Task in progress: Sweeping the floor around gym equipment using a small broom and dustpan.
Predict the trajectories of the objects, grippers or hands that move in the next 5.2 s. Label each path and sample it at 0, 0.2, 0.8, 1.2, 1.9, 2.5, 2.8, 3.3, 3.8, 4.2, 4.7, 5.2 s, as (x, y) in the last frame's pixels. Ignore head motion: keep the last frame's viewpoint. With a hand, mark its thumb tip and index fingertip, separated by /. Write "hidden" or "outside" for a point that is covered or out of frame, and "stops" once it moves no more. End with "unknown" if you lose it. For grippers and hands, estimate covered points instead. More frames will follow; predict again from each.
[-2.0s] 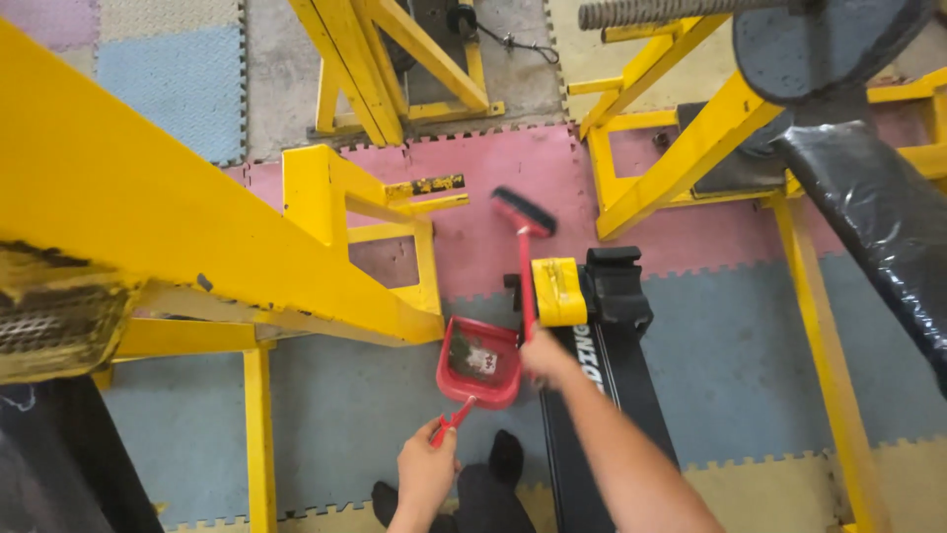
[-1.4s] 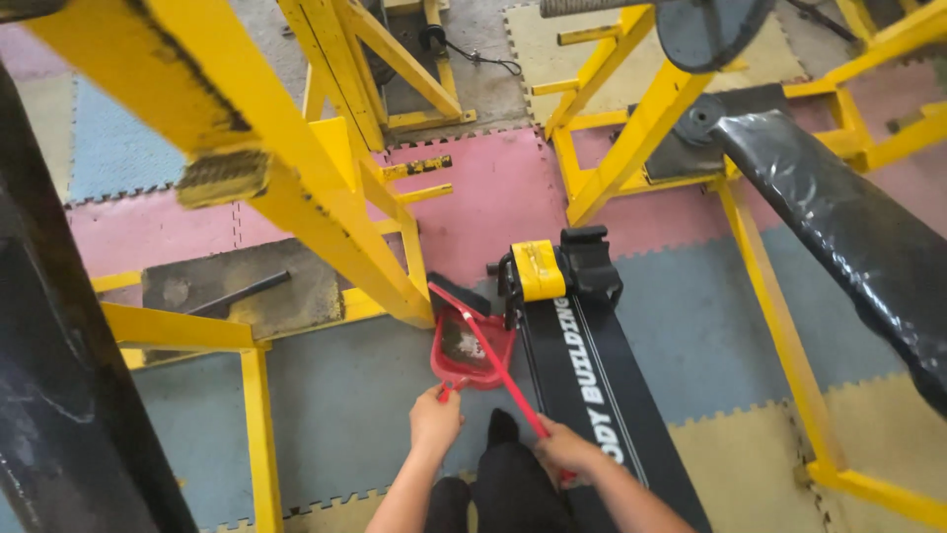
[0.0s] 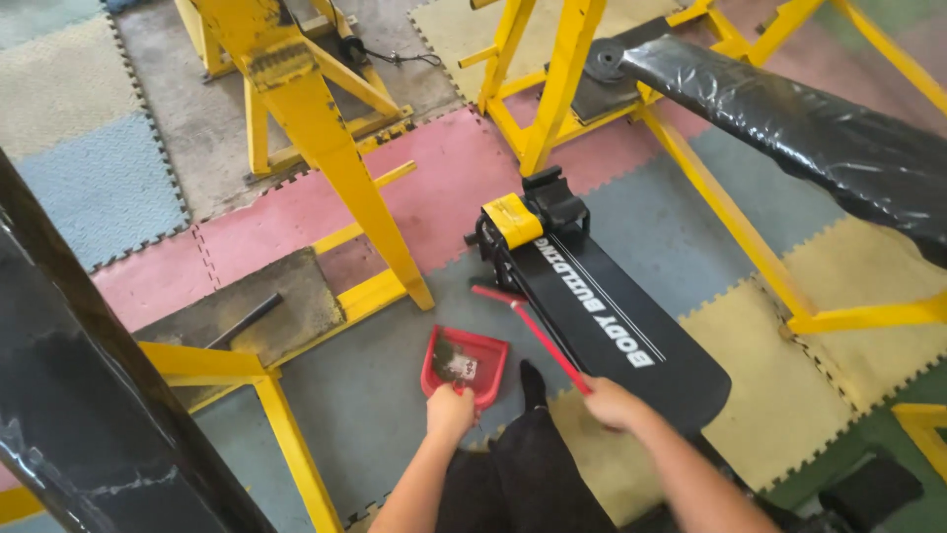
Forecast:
red long-handled dustpan: (463, 366) (461, 369) (460, 375) (461, 373) (474, 374) (490, 387) (498, 383) (535, 424) (595, 507) outside outside outside
small red broom: (543, 338) (512, 359) (498, 361) (489, 316) (512, 406) (607, 440) (536, 436) outside outside outside outside outside
left hand: (467, 389)/(470, 395) (469, 391)/(469, 401) (460, 405)/(461, 408) (458, 406)/(457, 411) (446, 407)/(443, 418) (458, 396)/(446, 395) (465, 395)/(446, 402) (481, 423)/(462, 431) (551, 509)/(527, 504) outside/(543, 529) outside outside
right hand: (586, 398)/(575, 376) (547, 437)/(539, 405) (519, 432)/(508, 414) (499, 399)/(501, 374) (568, 507)/(554, 468) (617, 526)/(614, 485) (522, 532)/(533, 491) outside outside outside outside outside

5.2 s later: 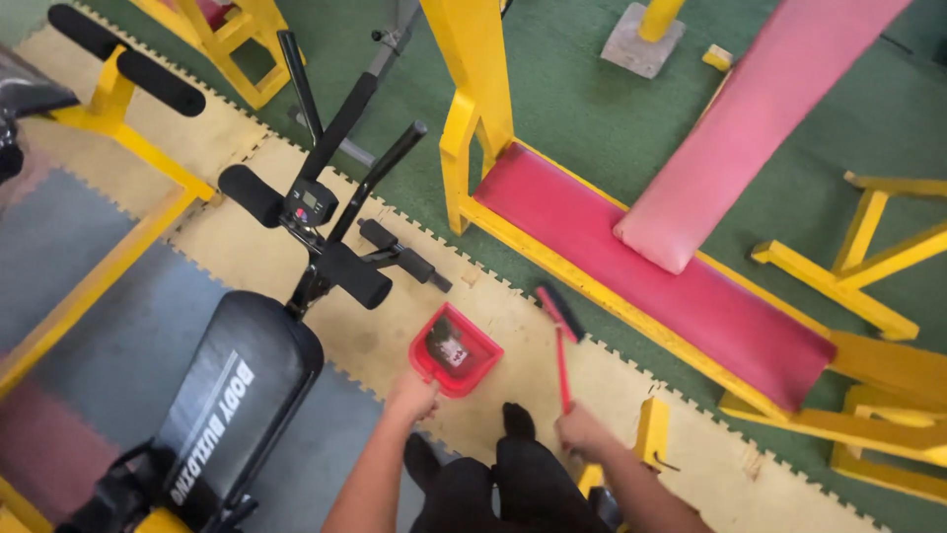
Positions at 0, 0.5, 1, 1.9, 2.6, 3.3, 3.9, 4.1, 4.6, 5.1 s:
red long-handled dustpan: (454, 352) (415, 366) (365, 427) outside outside outside outside outside outside (22, 331)
small red broom: (562, 363) (473, 397) (421, 428) outside outside (134, 503) (85, 386) (80, 346) (91, 285) (166, 239)
left hand: (438, 378)/(435, 393) (389, 402)/(386, 415) (332, 496)/(337, 510) outside outside outside outside outside outside outside
right hand: (561, 422)/(560, 422) (525, 467)/(516, 447) (492, 481)/(479, 442) outside outside (293, 507)/(254, 473) (187, 415)/(168, 403) (167, 369)/(153, 368) (149, 300)/(147, 297) (199, 278)/(201, 277)

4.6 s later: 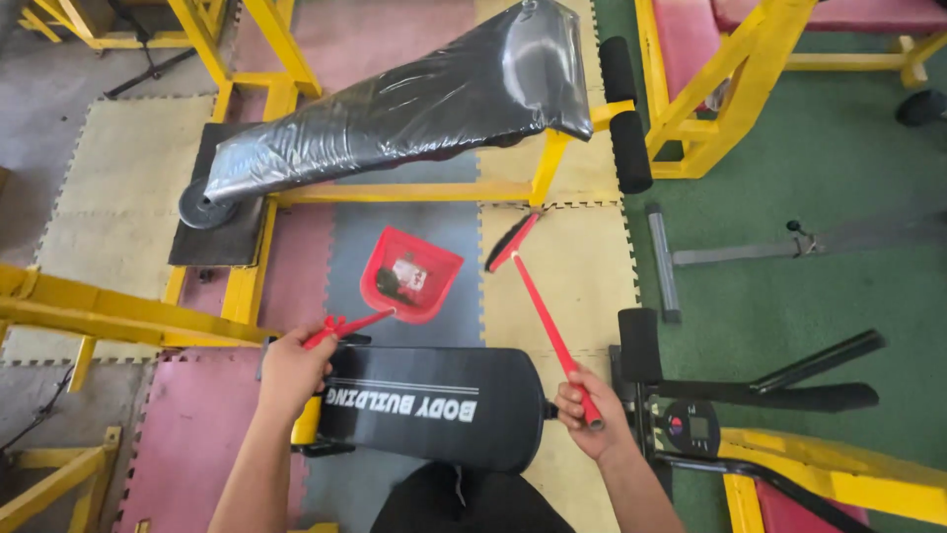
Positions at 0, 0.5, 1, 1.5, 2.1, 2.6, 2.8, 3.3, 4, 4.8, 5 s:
red long-handled dustpan: (410, 277) (444, 260) (438, 248) (420, 239) (368, 223) (349, 218) (319, 212) (291, 214) (307, 225) (332, 226) (327, 228)
small red broom: (545, 315) (588, 298) (559, 298) (486, 264) (494, 253) (422, 246) (473, 221) (358, 247) (466, 254) (380, 265) (379, 244)
left hand: (333, 338)/(331, 329) (394, 280)/(389, 273) (410, 257)/(402, 250) (367, 248)/(365, 242) (341, 235)/(332, 231) (293, 239)/(291, 236) (265, 236)/(262, 237) (272, 228)/(267, 229) (283, 254)/(280, 252) (320, 245)/(308, 239) (301, 254)/(295, 258)
right hand: (573, 377)/(569, 367) (584, 357)/(583, 355) (534, 336)/(536, 331) (503, 320)/(510, 308) (471, 317)/(472, 318) (442, 299)/(450, 283) (480, 259)/(484, 252) (349, 293)/(352, 289) (501, 286)/(497, 280) (377, 314)/(386, 295) (407, 283)/(406, 274)

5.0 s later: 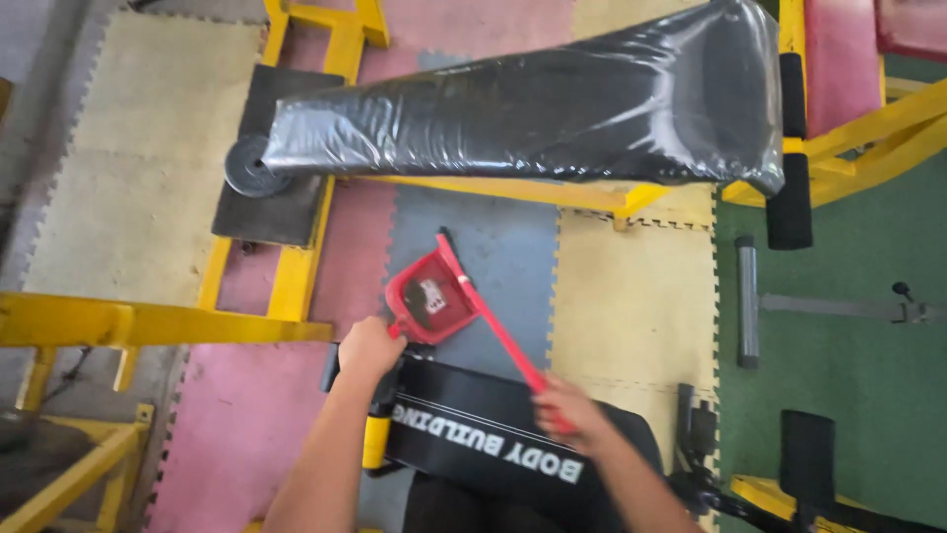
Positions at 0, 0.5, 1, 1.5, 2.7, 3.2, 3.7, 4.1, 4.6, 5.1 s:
red long-handled dustpan: (432, 298) (334, 252) (288, 233) (273, 241) (286, 272) (309, 327) (269, 440) outside outside outside
small red broom: (497, 329) (577, 272) (380, 232) (384, 281) (387, 328) (419, 377) (416, 447) (425, 525) outside outside
left hand: (402, 334)/(390, 331) (296, 287)/(286, 286) (273, 258)/(265, 262) (278, 254)/(269, 262) (306, 319)/(313, 330) (303, 415)/(316, 413) outside outside outside outside
right hand: (536, 397)/(526, 372) (579, 295)/(580, 301) (363, 293)/(371, 286) (435, 350)/(435, 326) (424, 418)/(426, 376) (466, 452)/(460, 438) (479, 511)/(463, 486) outside outside outside

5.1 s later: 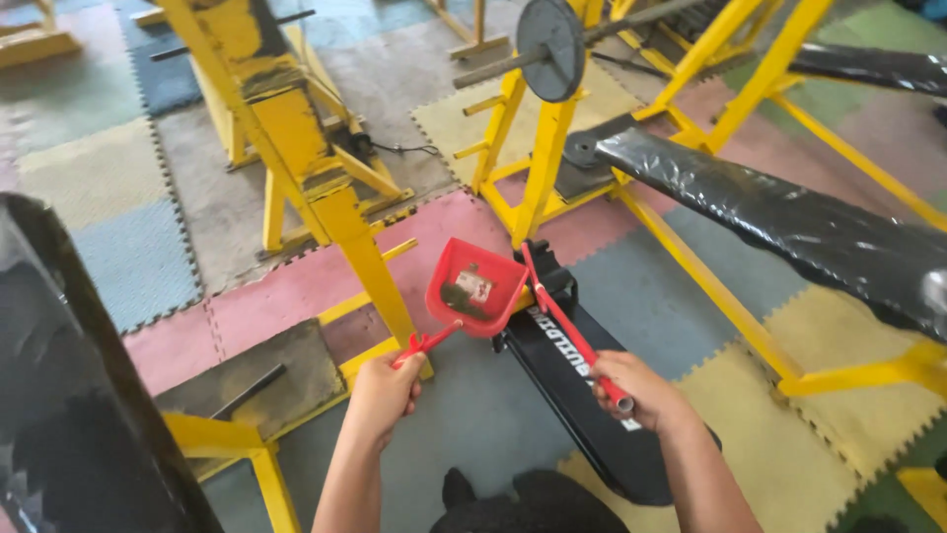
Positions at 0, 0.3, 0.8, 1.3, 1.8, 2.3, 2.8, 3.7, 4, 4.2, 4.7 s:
red long-handled dustpan: (475, 290) (463, 339) (476, 408) (486, 476) outside outside outside outside outside outside outside
small red broom: (568, 326) (556, 349) (562, 382) (553, 424) outside outside outside (345, 520) outside outside outside
left hand: (419, 356)/(426, 367) (408, 409)/(417, 412) (430, 508)/(413, 482) outside outside outside outside outside outside outside outside
right hand: (593, 369)/(595, 373) (584, 391)/(588, 393) (595, 403)/(603, 413) (565, 436)/(569, 444) (462, 525)/(469, 532) outside outside (363, 508)/(366, 504) outside outside outside

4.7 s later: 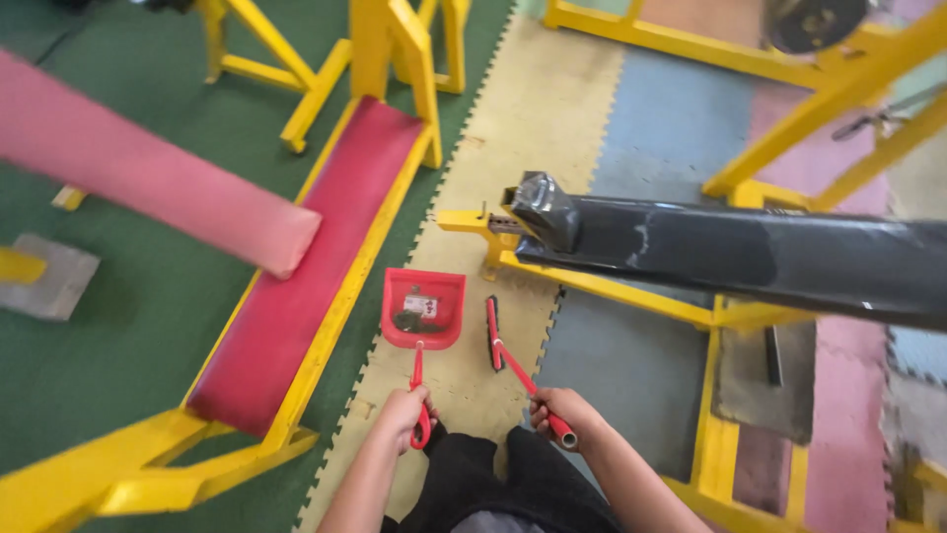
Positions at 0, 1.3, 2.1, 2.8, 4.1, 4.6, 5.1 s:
red long-handled dustpan: (422, 309) (280, 148) outside outside (489, 1) outside outside
small red broom: (522, 378) (443, 227) (398, 65) (468, 1) (537, 74) (534, 69) outside
left hand: (427, 393)/(431, 405) (286, 346)/(289, 361) (248, 122)/(247, 136) (317, 30)/(314, 45) (461, 59)/(457, 66) (438, 10)/(433, 16) outside
right hand: (534, 395)/(537, 404) (477, 253)/(473, 248) (429, 87)/(432, 93) (486, 12)/(488, 16) (544, 91)/(544, 92) (537, 83)/(536, 84) outside

